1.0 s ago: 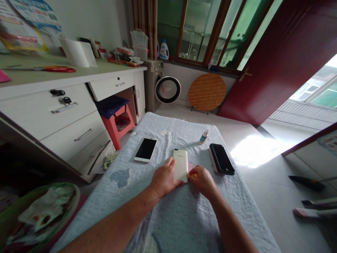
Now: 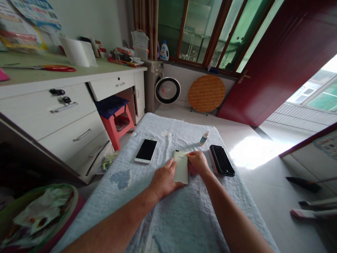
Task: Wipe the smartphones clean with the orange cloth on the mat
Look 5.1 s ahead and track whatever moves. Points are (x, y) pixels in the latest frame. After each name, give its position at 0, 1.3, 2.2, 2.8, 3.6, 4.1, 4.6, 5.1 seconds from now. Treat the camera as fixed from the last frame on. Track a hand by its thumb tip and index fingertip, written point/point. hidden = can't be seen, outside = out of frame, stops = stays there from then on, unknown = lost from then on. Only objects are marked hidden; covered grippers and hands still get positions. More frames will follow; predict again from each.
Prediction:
orange cloth: (188, 155) (184, 168) (179, 149) (187, 152) (188, 171) (181, 149) (173, 149) (172, 160)
left hand: (183, 186)/(178, 165) (183, 185)/(178, 163) (183, 186)/(179, 166) (185, 185)/(178, 166) (184, 185)/(178, 167) (184, 185)/(188, 182) (181, 184)/(190, 180) (190, 198)/(191, 178)
right hand: (188, 155)/(187, 158) (186, 169)/(182, 171) (180, 149)/(178, 150) (188, 151)/(187, 153) (190, 168)/(189, 171) (183, 149)/(181, 152) (174, 149)/(174, 150) (171, 159)/(171, 161)

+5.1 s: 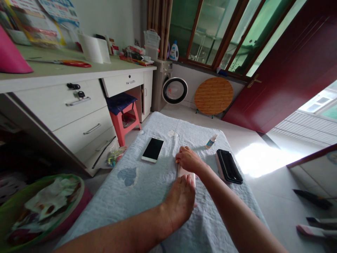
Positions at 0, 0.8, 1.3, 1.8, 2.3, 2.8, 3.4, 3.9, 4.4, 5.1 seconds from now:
orange cloth: (177, 161) (177, 164) (190, 159) (185, 170) (189, 156) (189, 154) (188, 153) (184, 152) (187, 153) (192, 154)
left hand: (195, 202)/(197, 182) (195, 200)/(195, 179) (188, 184)/(189, 180) (188, 185)/(187, 179) (188, 188)/(181, 167) (189, 188)/(182, 162) (189, 185)/(185, 164) (193, 186)/(186, 167) (193, 187)/(186, 167) (190, 187)/(185, 166)
right hand: (177, 160)/(177, 163) (179, 164)/(178, 166) (191, 159)/(190, 163) (190, 168)/(186, 170) (192, 156)/(190, 159) (181, 159)/(177, 161) (188, 155)/(187, 154) (183, 159)/(181, 154) (186, 158)/(185, 155) (194, 159)/(189, 156)

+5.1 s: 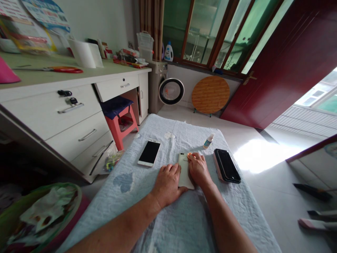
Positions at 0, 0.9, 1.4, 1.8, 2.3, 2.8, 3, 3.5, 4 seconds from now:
orange cloth: (189, 155) (190, 155) (189, 171) (186, 173) (192, 155) (191, 177) (189, 179) (182, 185) (186, 174)
left hand: (188, 190)/(183, 168) (188, 190)/(182, 168) (189, 189)/(183, 168) (188, 188)/(183, 168) (184, 187)/(182, 167) (180, 186)/(182, 167) (175, 180)/(182, 167) (173, 175)/(181, 167) (179, 189)/(182, 167)
right hand: (191, 160)/(187, 157) (192, 160)/(188, 156) (192, 175)/(189, 179) (189, 180)/(185, 182) (194, 160)/(191, 161) (195, 186)/(188, 181) (194, 187)/(187, 184) (186, 193)/(178, 187) (189, 181)/(183, 178)

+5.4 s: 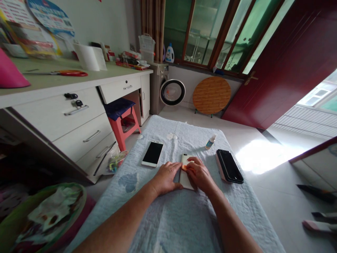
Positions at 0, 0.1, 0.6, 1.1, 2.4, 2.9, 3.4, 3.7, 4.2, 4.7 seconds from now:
orange cloth: (185, 167) (184, 167) (185, 165) (189, 156) (181, 154) (194, 153) (185, 181) (189, 172) (187, 169) (189, 173)
right hand: (188, 169)/(186, 171) (188, 169)/(186, 172) (187, 166)/(185, 167) (190, 159)/(188, 159) (184, 153)/(181, 155) (197, 156)/(193, 155) (190, 183)/(184, 184) (194, 176)/(190, 175) (191, 172)/(188, 171) (193, 175)/(190, 175)

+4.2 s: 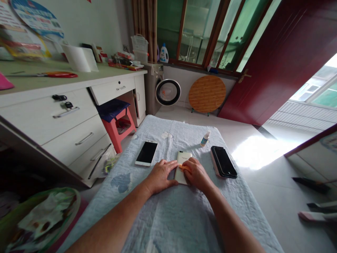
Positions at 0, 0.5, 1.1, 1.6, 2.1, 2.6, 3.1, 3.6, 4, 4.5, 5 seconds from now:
orange cloth: (182, 167) (184, 170) (175, 178) (186, 174) (187, 156) (176, 169) (186, 156) (176, 157) (188, 154) (175, 154) (185, 154)
right hand: (186, 169)/(182, 169) (187, 172)/(184, 172) (176, 180)/(174, 181) (191, 175)/(187, 175) (189, 160)/(188, 160) (182, 175)/(175, 176) (189, 160)/(187, 158) (178, 162)/(174, 160) (191, 156)/(188, 153) (178, 158)/(175, 156) (188, 156)/(185, 153)

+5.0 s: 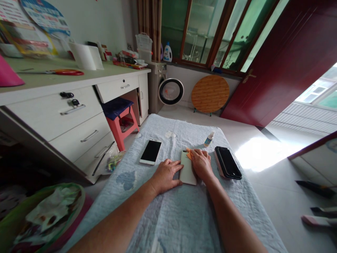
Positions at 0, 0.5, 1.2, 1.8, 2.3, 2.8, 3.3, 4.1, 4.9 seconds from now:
orange cloth: (189, 153) (190, 157) (185, 156) (185, 156) (188, 154) (187, 158) (186, 160) (186, 160) (189, 157)
right hand: (192, 155)/(188, 153) (193, 160)/(191, 160) (188, 159)/(185, 157) (187, 160)/(185, 157) (189, 159)/(187, 154) (188, 161)/(185, 159) (187, 162)/(183, 161) (187, 162)/(184, 162) (193, 159)/(189, 158)

